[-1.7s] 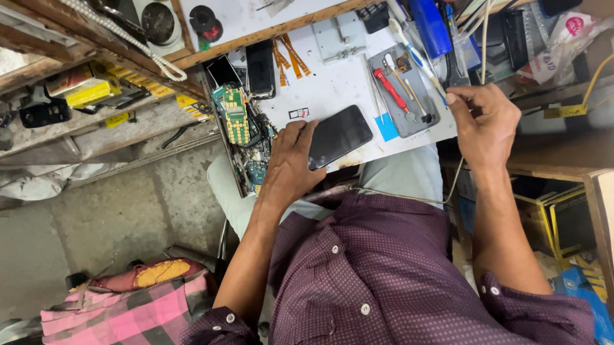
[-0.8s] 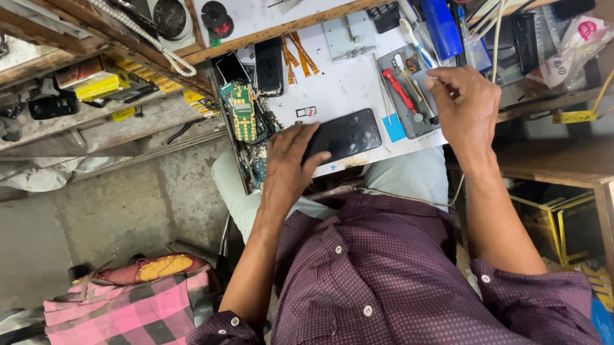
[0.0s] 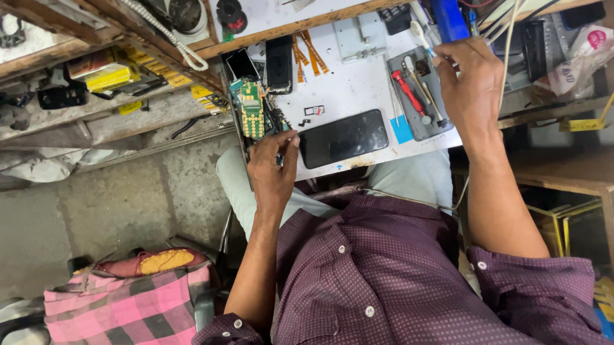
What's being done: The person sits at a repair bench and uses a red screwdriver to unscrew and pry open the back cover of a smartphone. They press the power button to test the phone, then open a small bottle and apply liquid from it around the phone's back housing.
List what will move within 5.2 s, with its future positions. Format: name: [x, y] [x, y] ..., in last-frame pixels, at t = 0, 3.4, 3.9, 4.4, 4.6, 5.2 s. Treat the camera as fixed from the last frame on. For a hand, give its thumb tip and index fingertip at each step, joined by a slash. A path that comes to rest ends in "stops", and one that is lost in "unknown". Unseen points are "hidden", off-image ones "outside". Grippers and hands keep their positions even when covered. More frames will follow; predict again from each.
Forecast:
black and white glue tube: hidden hidden hidden hidden [458, 44] [366, 127]
white and blue toothbrush: [430, 52] [399, 74] stops
left hand: [296, 141]/[292, 135] [321, 163]/[315, 151] [322, 163]/[316, 151] [320, 162]/[315, 151] [318, 158]/[314, 149] [366, 133]/[371, 122]
right hand: [443, 62]/[441, 52] [470, 30]/[468, 16] unknown

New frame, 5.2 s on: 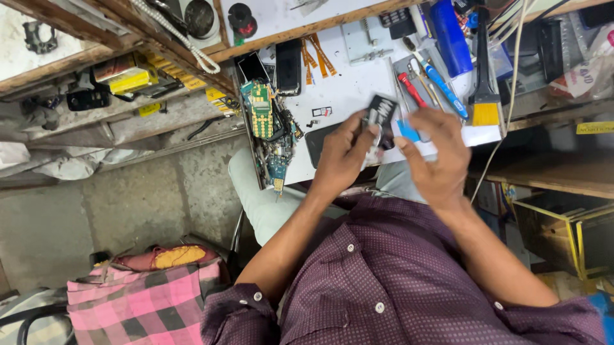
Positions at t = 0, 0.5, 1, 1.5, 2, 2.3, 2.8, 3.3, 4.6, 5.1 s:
black and white glue tube: [378, 123] [386, 135] [406, 118] [406, 129] [396, 139] [395, 144] [379, 167] [377, 181] [378, 163] [405, 150]
small white glue cap: hidden [366, 95] [434, 80] [435, 93] [403, 98] [400, 101] [360, 126] [346, 150] hidden [337, 84]
left hand: [378, 128]/[383, 118] [379, 126]/[363, 90] [387, 150]/[381, 154] [385, 146]/[383, 151] [384, 150]/[375, 159] [380, 152]/[376, 161] [365, 149]/[363, 140] [349, 153]/[354, 147] [333, 142]/[335, 143] [339, 86]/[334, 78]
right hand: [399, 140]/[412, 117] [397, 146]/[404, 133] [393, 143]/[396, 137] [398, 143]/[392, 147] [395, 148]/[389, 159] [397, 147]/[394, 162] [384, 165]/[390, 174] [376, 180]/[365, 176] [385, 171]/[381, 158] [406, 150]/[399, 143]

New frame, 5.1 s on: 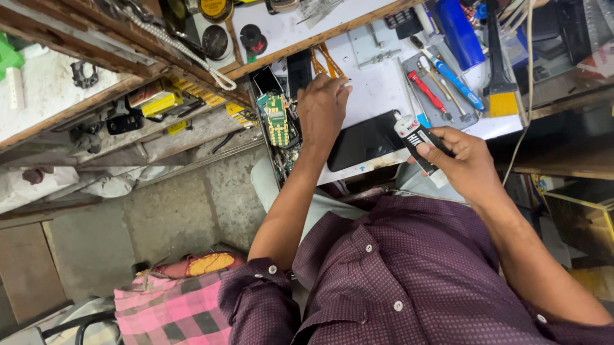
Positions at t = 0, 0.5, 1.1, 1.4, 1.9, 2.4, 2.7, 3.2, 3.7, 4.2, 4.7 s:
black and white glue tube: [420, 146] [417, 142] [408, 119] [398, 126] [386, 160] [389, 136] [393, 120] [389, 133] [382, 143] [379, 124] [380, 122]
left hand: [349, 87]/[344, 80] [357, 74]/[344, 60] [391, 147]/[384, 152] [382, 149]/[378, 145] [367, 147]/[372, 145] [372, 147]/[377, 146] [379, 153]/[380, 148] [372, 149]/[374, 145] [374, 154]/[381, 150] [379, 150]/[382, 155] [381, 148]/[380, 154]
right hand: [421, 146]/[413, 139] [419, 144]/[410, 132] [404, 131]/[408, 132] [400, 146]/[401, 143] [398, 169]/[387, 144] [397, 154]/[392, 139] [397, 143]/[393, 142] [391, 147]/[385, 138] [387, 159]/[382, 134] [392, 139]/[378, 114] [394, 132]/[376, 124]

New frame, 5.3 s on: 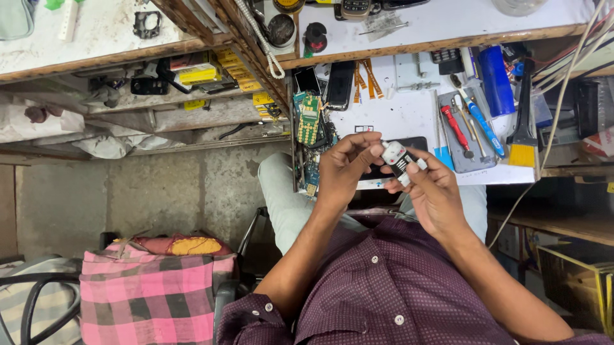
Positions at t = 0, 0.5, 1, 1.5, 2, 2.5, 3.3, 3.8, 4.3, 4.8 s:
black smartphone: [386, 156] [386, 156] [386, 156] [386, 156] [386, 156] [386, 156] [413, 154] stops
black and white glue tube: [400, 162] [398, 162] [399, 162] [404, 166] [406, 168] [479, 158] [473, 177] [463, 175] [460, 157] [442, 144]
left hand: [376, 150]/[377, 136] [373, 148]/[376, 141] [375, 150]/[373, 137] [379, 154]/[377, 146] [381, 158]/[381, 149] [364, 141]/[364, 137] [396, 171]/[396, 142] [395, 183]/[397, 142] stops
right hand: [412, 166]/[401, 150] [406, 169]/[398, 151] [407, 169]/[401, 150] [410, 173]/[405, 154] [413, 176]/[409, 156] [485, 166]/[487, 150] [484, 184]/[477, 169] [477, 184]/[468, 169] [474, 165]/[465, 152] [455, 149]/[446, 136]

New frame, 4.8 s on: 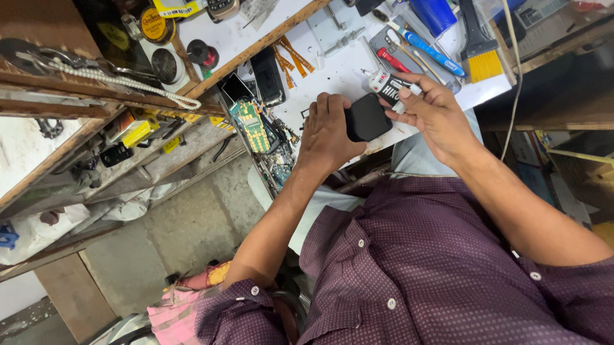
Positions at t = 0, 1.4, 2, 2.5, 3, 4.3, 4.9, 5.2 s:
black and white glue tube: [390, 90] [400, 63] [401, 54] [400, 51] [401, 52] [411, 150] [399, 163] [398, 164]
left hand: [361, 146]/[345, 105] [365, 150]/[319, 104] [373, 142]/[320, 107] [346, 120]/[316, 108] [350, 92]/[334, 75] [373, 73]/[374, 69] [371, 78]/[374, 73] [371, 79]/[374, 73]
right hand: [404, 91]/[392, 79] [420, 67]/[406, 51] [419, 56]/[406, 39] [419, 53]/[404, 37] [422, 55]/[405, 37] [412, 157]/[411, 140] [401, 168]/[398, 152] [400, 169]/[396, 154]

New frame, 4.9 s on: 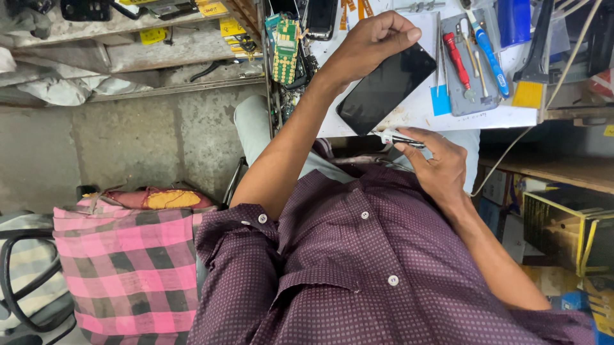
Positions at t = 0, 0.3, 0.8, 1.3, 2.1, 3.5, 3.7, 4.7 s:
black smartphone: [387, 88] [387, 89] [387, 89] [402, 84] [395, 79] [390, 80] [394, 90] [389, 96]
black and white glue tube: [401, 140] [400, 140] [466, 109] [469, 106] [470, 109] [478, 72] [465, 79] [451, 93]
left hand: [421, 34]/[420, 34] [420, 34]/[420, 34] [422, 50]/[414, 36] [408, 71]/[411, 33] [408, 96]/[396, 42] [389, 78]/[402, 51] [397, 89]/[414, 64] [374, 127]/[391, 70]
right hand: [400, 145]/[405, 128] [398, 147]/[403, 129] [465, 111]/[471, 100] [468, 108]/[477, 97] [469, 111]/[475, 95] [461, 81]/[466, 68] [448, 87]/[461, 70] [435, 98]/[445, 82]

